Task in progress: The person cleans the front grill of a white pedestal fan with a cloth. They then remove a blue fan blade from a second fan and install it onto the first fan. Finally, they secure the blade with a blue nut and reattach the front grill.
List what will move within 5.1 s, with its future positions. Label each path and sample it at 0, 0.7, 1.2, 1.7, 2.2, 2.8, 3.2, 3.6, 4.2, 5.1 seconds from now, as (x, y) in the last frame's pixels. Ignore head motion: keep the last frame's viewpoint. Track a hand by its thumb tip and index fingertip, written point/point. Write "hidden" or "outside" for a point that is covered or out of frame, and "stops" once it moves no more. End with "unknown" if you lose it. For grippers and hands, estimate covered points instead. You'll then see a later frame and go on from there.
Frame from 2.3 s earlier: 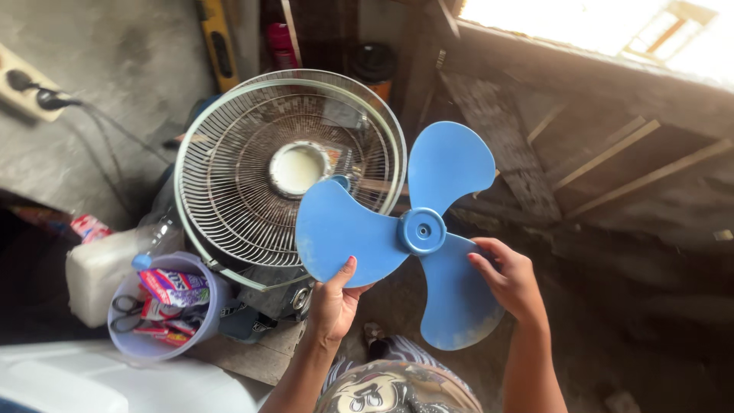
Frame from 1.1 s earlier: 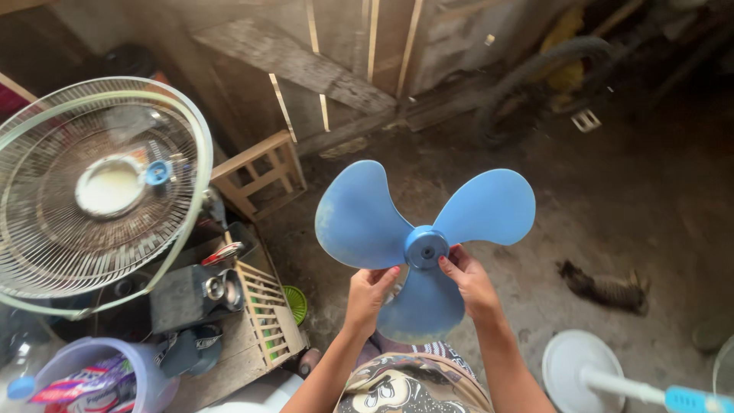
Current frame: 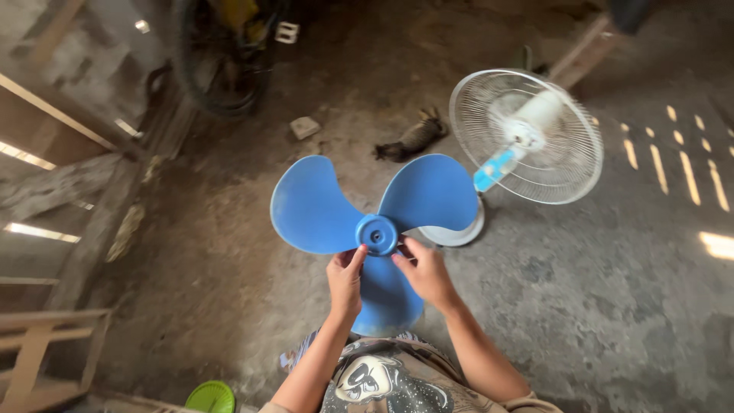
blue three-bladed fan propeller: (376, 235) (437, 211) (451, 172) (485, 183) (518, 164) (501, 172) (495, 169) (491, 164) (495, 163) (500, 157)
left hand: (364, 247)/(362, 241) (422, 219)/(416, 215) (437, 174)/(435, 170) (451, 156)/(466, 140) (477, 153)/(484, 148) (487, 146)/(490, 145) (506, 86)/(517, 65) (514, 87)/(526, 72) (517, 82)/(534, 70) (504, 80)/(534, 69)
right hand: (395, 256)/(395, 240) (448, 231)/(461, 215) (434, 176)/(469, 160) (466, 185)/(492, 185) (500, 173)/(527, 178) (478, 169)/(498, 177) (482, 161)/(493, 169) (478, 157)/(479, 160) (483, 159)/(486, 160) (492, 151)/(497, 153)

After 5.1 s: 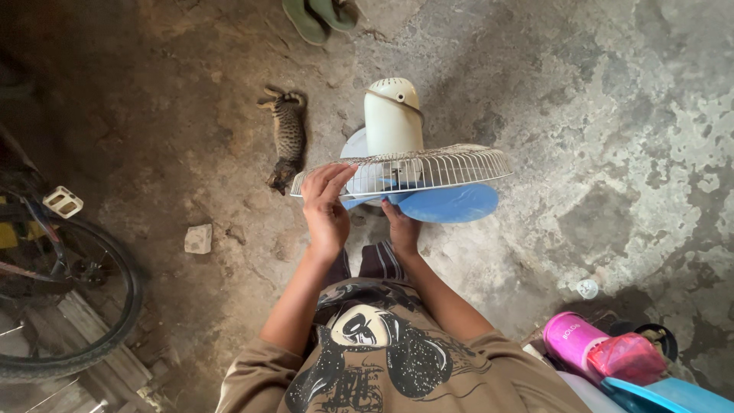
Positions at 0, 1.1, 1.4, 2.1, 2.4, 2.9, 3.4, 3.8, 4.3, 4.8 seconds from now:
blue three-bladed fan propeller: (397, 198) (397, 186) (398, 186) (398, 182) (400, 181) (398, 184) (400, 183) (401, 183) (403, 181) (397, 180)
left hand: (333, 199)/(351, 168) (334, 202)/(351, 168) (335, 202)/(352, 168) (335, 199)/(352, 166) (335, 197)/(352, 163) (336, 198)/(353, 165) (337, 193)/(351, 167) (337, 195)/(351, 167) (325, 202)/(327, 178) (324, 249)/(316, 238)
right hand: (385, 202)/(390, 195) (387, 193)/(422, 179) (381, 191)/(405, 179) (379, 187)/(388, 185) (382, 185)/(389, 183) (376, 186)/(390, 185) (393, 193)/(400, 197) (394, 192)/(401, 189) (400, 196)/(420, 177) (404, 227)/(404, 216)

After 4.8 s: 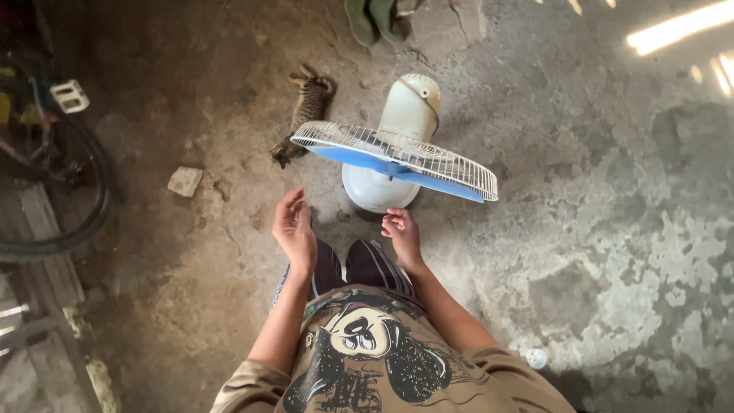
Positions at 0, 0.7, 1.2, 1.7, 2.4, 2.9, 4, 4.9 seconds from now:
left hand: (304, 204)/(300, 190) (296, 259)/(296, 247) (267, 358)/(268, 344) (240, 398)/(244, 393) outside/(210, 411) outside outside outside
right hand: (385, 221)/(389, 211) (379, 248)/(380, 238) (347, 322)/(347, 315) (312, 342)/(305, 338) (258, 307)/(241, 325) (227, 366)/(222, 387) outside outside

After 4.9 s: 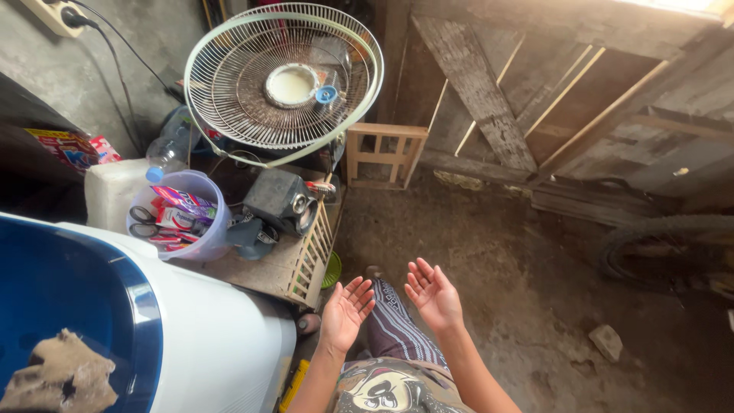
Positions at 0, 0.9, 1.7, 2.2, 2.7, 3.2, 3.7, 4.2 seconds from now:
round blue blade nut: (327, 95) (327, 95) (325, 98) (326, 100) (328, 108) (340, 93) (366, 125) (375, 155)
left hand: (338, 284)/(359, 281) (296, 175)/(317, 164) (275, 136)/(292, 124) (273, 131)/(289, 118) (267, 146)/(283, 132) (295, 119)/(306, 114) (366, 119)/(353, 107) (368, 152)/(364, 142)
right hand: (437, 267)/(419, 261) (397, 126)/(387, 122) (336, 103)/(311, 84) (334, 104)/(305, 92) (332, 107)/(313, 99) (344, 96)/(323, 70) (368, 133)/(357, 103) (375, 160)/(376, 127)

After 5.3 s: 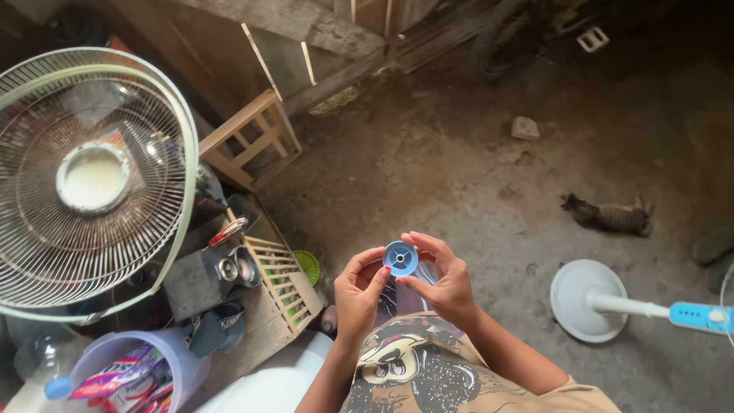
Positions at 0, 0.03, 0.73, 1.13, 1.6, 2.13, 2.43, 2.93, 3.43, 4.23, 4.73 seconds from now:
round blue blade nut: (400, 258) (403, 259) (501, 281) (622, 320) (709, 376) outside outside outside outside outside outside
left hand: (388, 269)/(384, 251) (390, 270)/(386, 252) (485, 288)/(480, 269) (605, 329)/(605, 307) (684, 379)/(685, 357) (724, 405)/(721, 393) outside outside outside outside outside
right hand: (400, 281)/(412, 234) (402, 282)/(414, 236) (504, 302)/(516, 264) (612, 339)/(636, 308) (706, 396)/outside outside outside outside outside outside outside

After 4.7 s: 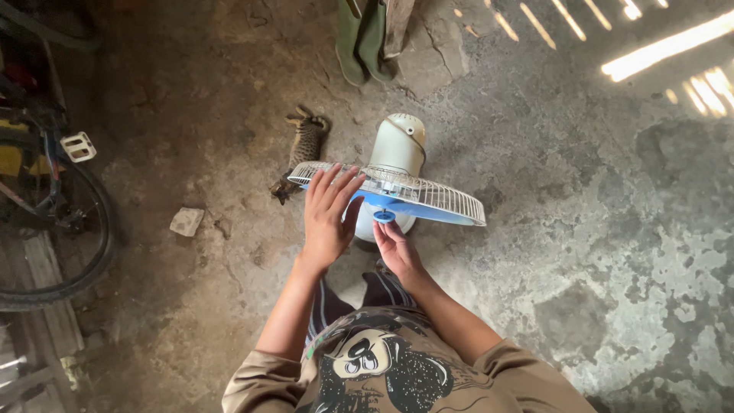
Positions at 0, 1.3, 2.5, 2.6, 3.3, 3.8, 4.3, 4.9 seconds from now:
left hand: (359, 198)/(361, 174) (350, 200)/(369, 179) (357, 207)/(361, 197) (360, 210)/(359, 197) stops

